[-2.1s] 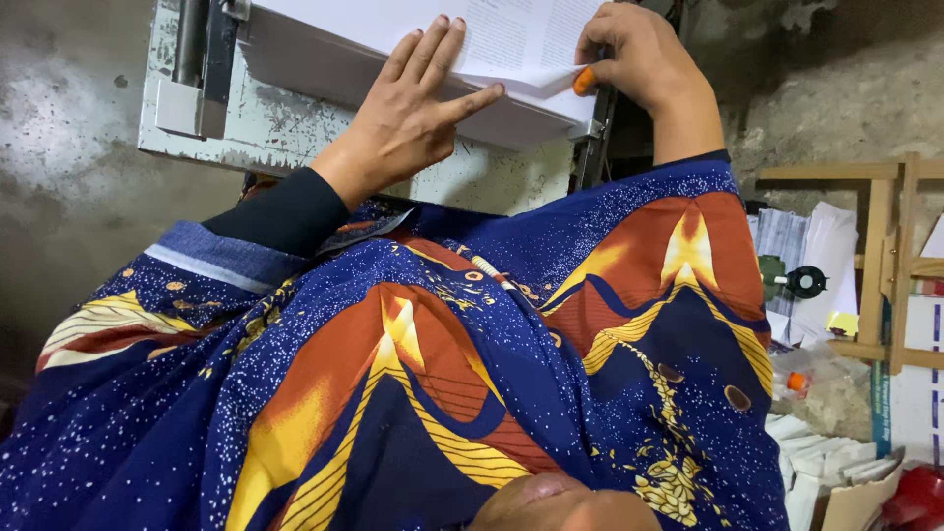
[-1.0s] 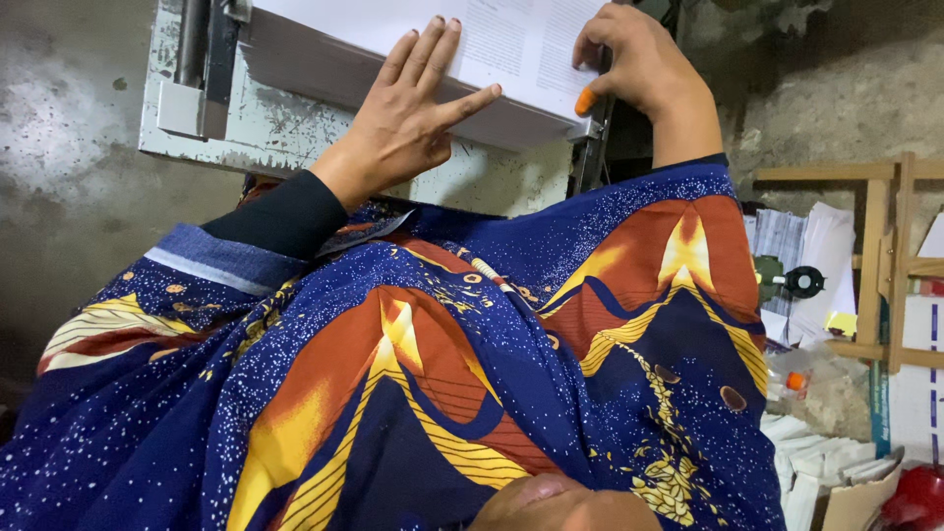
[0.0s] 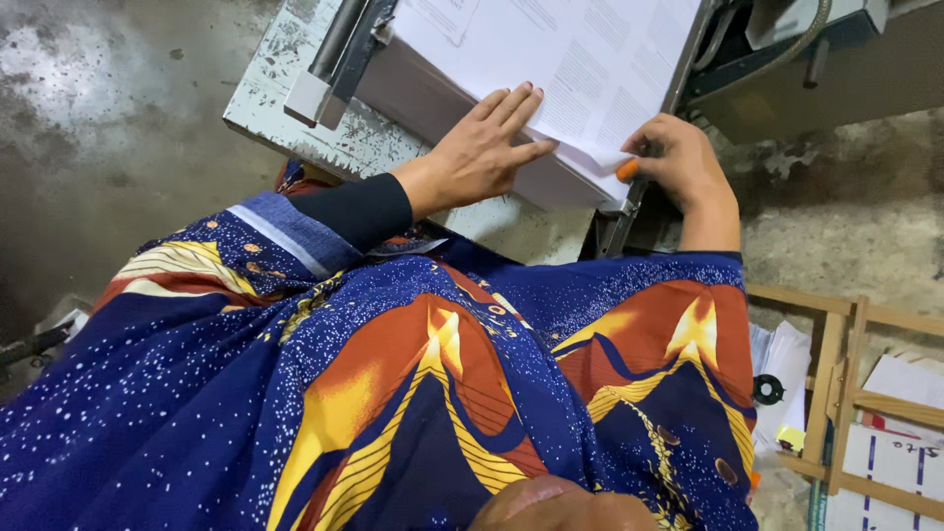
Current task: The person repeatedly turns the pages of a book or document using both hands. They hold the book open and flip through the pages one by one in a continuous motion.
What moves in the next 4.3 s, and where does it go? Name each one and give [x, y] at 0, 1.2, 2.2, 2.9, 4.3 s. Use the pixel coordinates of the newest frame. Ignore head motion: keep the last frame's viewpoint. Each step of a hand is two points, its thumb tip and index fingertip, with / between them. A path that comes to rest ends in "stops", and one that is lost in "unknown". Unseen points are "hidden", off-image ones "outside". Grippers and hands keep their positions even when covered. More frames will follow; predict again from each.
white printed paper sheet: [549, 66] [555, 77] [552, 94] [549, 100] [558, 62]
left hand: [516, 166]/[557, 140] [509, 173]/[561, 145] [519, 165]/[566, 146] [507, 163]/[573, 145] [511, 167]/[577, 151]
right hand: [625, 177]/[628, 154] [631, 174]/[634, 156] [640, 159]/[636, 154] [627, 183]/[636, 155] [632, 199]/[636, 162]

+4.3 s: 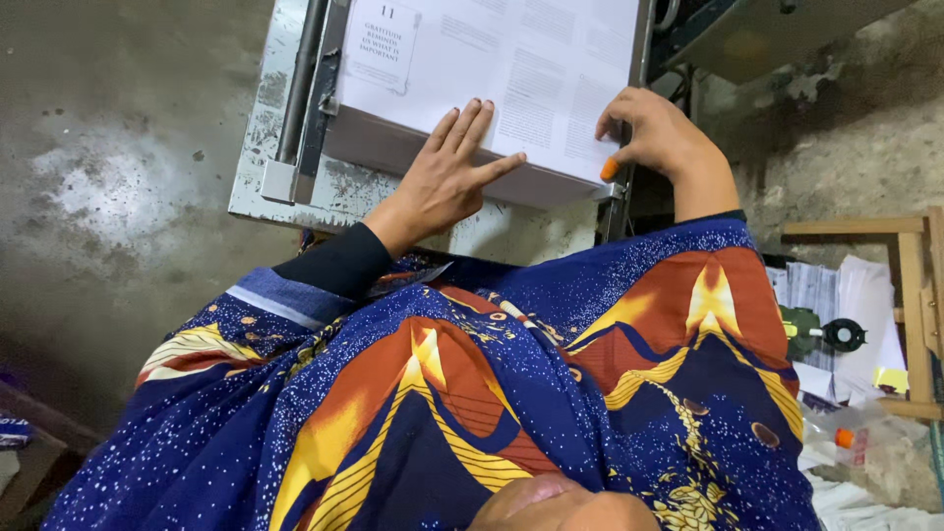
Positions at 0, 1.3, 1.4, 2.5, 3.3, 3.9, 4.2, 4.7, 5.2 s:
white printed paper sheet: [490, 71] [483, 91] stops
right hand: [609, 177]/[601, 140] [604, 172]/[601, 135] [604, 175]/[600, 134] [607, 148]/[605, 129] [603, 152]/[604, 132] [602, 157]/[604, 132] [604, 163]/[601, 131] [608, 143]/[603, 130] [602, 170]/[604, 134]

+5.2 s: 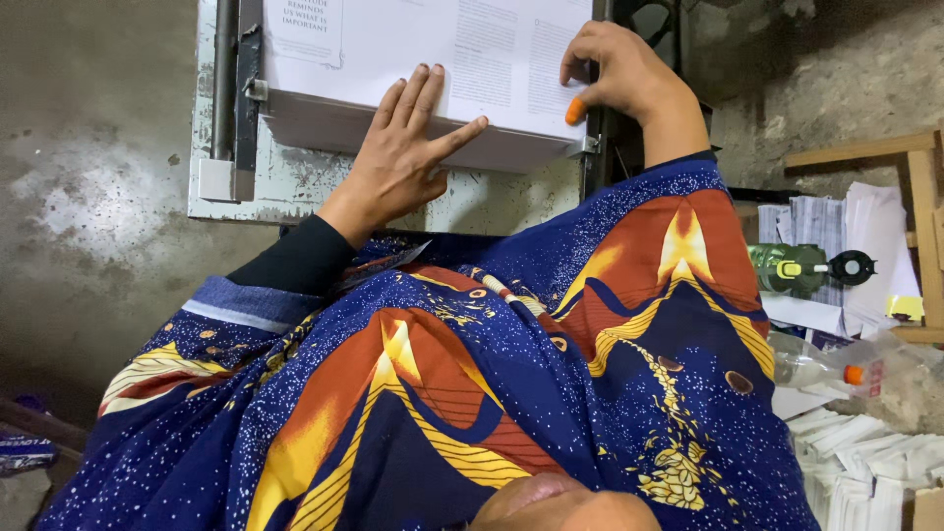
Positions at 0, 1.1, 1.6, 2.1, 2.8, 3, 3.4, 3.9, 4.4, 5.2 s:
right hand: [572, 127]/[569, 86] [578, 107]/[567, 86] [573, 112]/[569, 86] [573, 133]/[566, 86] [572, 131]/[565, 86] [573, 118]/[572, 88] [572, 121]/[569, 86] [569, 107]/[569, 87] [571, 120]/[568, 85] [571, 105]/[569, 84]

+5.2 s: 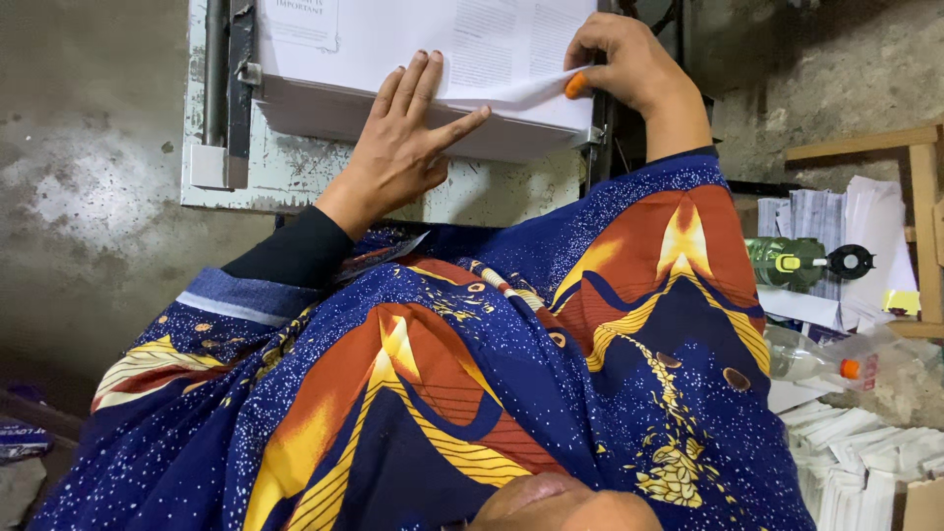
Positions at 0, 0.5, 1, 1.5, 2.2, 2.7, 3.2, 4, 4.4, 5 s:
right hand: [573, 95]/[572, 74] [571, 121]/[569, 75] [570, 108]/[569, 76] [567, 92]/[572, 79] [566, 93]/[572, 79] [569, 118]/[569, 78] [570, 111]/[569, 79] [570, 99]/[568, 80] [566, 104]/[566, 78] [570, 112]/[560, 76]

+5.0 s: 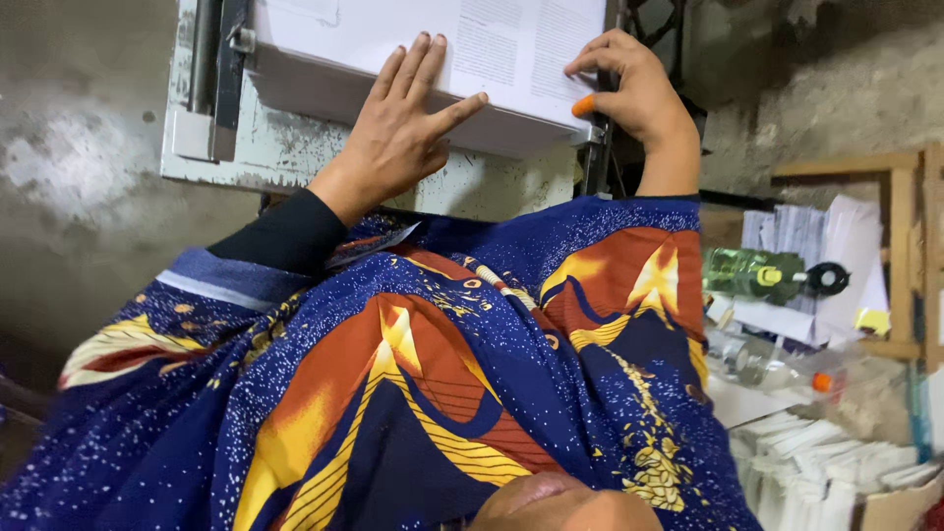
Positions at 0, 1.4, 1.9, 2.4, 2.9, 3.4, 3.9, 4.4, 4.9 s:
white printed paper sheet: [431, 44] [445, 47] [437, 45] [435, 46] [438, 41] [455, 30] [456, 26] [468, 18] [471, 17]
left hand: [436, 139]/[487, 93] [435, 161]/[484, 110] [426, 161]/[484, 114] [426, 161]/[482, 107] [431, 153]/[486, 106] [438, 162]/[491, 115] stops
right hand: [574, 113]/[567, 76] [572, 107]/[573, 83] [561, 119]/[567, 87] [566, 127]/[563, 83] [567, 100]/[569, 82] [568, 107]/[573, 87] [561, 131]/[562, 83] [566, 123]/[566, 82] [568, 100]/[572, 87]

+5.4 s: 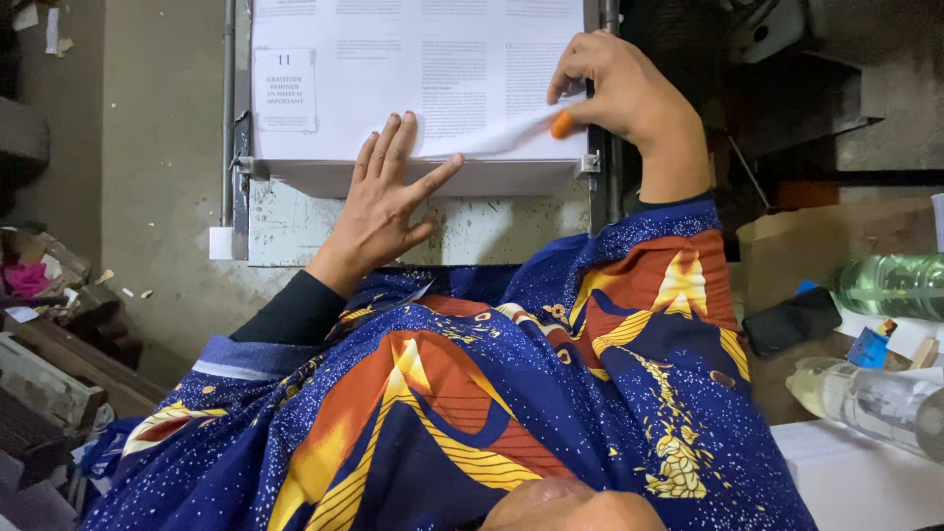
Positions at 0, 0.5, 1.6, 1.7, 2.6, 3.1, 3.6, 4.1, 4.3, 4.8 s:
right hand: [558, 138]/[552, 105] [559, 155]/[547, 106] [558, 117]/[552, 105] [558, 129]/[547, 104] [556, 154]/[544, 103] [556, 135]/[548, 105] [552, 125]/[549, 107] [555, 152]/[547, 108] [551, 123]/[550, 108] [552, 144]/[549, 108]

